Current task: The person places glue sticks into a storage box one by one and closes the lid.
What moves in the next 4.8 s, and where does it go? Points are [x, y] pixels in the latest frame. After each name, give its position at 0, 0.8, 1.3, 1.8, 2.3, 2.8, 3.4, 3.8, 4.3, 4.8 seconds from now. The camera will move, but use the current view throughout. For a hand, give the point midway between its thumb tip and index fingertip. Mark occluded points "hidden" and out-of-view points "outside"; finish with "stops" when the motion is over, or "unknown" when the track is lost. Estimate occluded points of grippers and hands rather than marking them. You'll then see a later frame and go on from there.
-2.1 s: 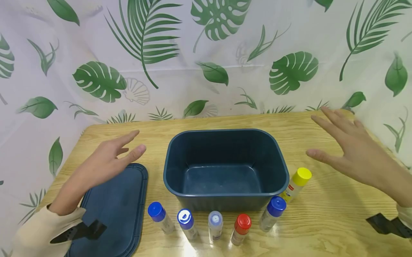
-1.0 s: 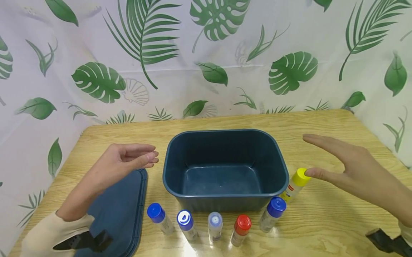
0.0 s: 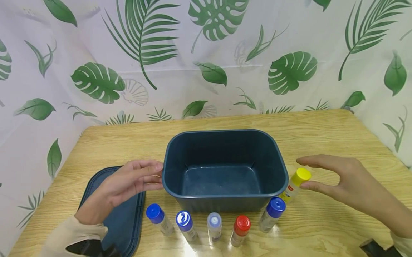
yellow-capped glue stick: [295, 185] [295, 185] [295, 185] [297, 181] [299, 174] [304, 166] [308, 159] [309, 152] [311, 145] [308, 137]
right hand: [299, 172] [297, 175] [297, 174] [300, 171] [302, 163] [308, 156] [313, 148] [315, 143] [315, 136] [314, 128]

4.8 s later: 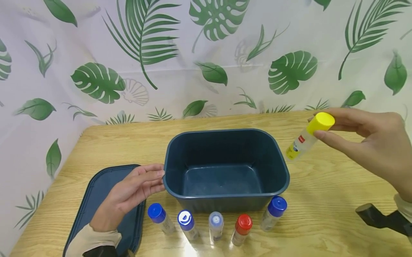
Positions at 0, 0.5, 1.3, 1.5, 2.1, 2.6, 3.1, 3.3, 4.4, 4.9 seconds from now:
yellow-capped glue stick: [309, 136] [305, 131] [290, 134] [286, 135] [275, 139] [270, 141] [265, 143] [263, 144] [253, 148] [252, 155]
right hand: [315, 127] [311, 125] [297, 125] [293, 126] [283, 130] [278, 132] [269, 134] [267, 135] [256, 141] [254, 148]

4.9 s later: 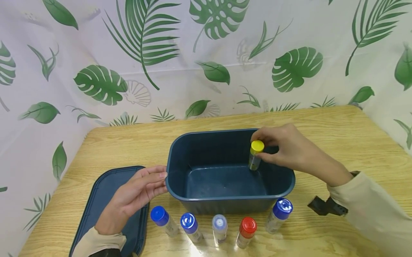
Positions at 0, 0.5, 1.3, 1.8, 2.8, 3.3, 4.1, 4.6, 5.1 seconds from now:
right hand: [258, 149] [255, 149] [255, 147] [254, 144] [274, 140] [289, 148] [299, 177] [297, 193] [288, 203]

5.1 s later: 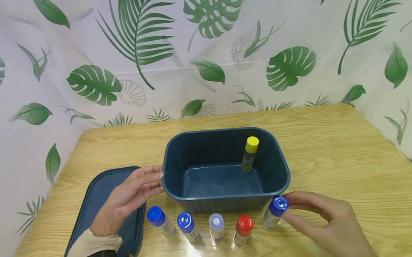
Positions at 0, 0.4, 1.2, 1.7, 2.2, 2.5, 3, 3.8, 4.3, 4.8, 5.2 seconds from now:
blue-capped clear glue stick: [274, 213] [274, 213] [277, 212] [290, 210] [304, 199] [305, 195] [306, 188] [306, 169] [299, 162] [287, 158] [278, 164]
right hand: [283, 200] [280, 202] [283, 201] [294, 197] [308, 187] [310, 183] [311, 174] [317, 156] [309, 148] [296, 144] [284, 152]

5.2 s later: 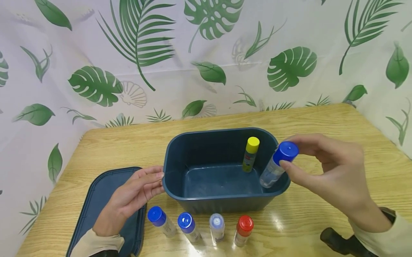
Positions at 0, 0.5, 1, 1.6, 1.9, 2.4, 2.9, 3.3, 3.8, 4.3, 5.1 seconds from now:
blue-capped clear glue stick: [278, 165] [272, 170] [267, 176] [259, 178] stops
right hand: [284, 153] [278, 159] [270, 167] [260, 169] [259, 172] [259, 173] [259, 171] [262, 168] [274, 173] [269, 196] [250, 216]

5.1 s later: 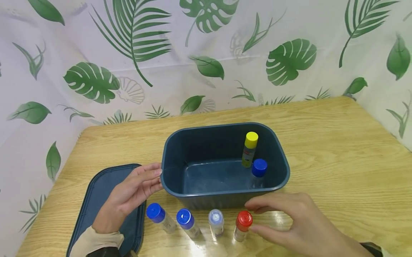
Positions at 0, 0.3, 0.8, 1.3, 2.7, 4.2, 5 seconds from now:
red-capped glue stick: [242, 226] [243, 226] [242, 225] [243, 222] [255, 200] hidden hidden
right hand: [249, 212] [244, 214] [244, 212] [245, 210] [263, 188] unknown

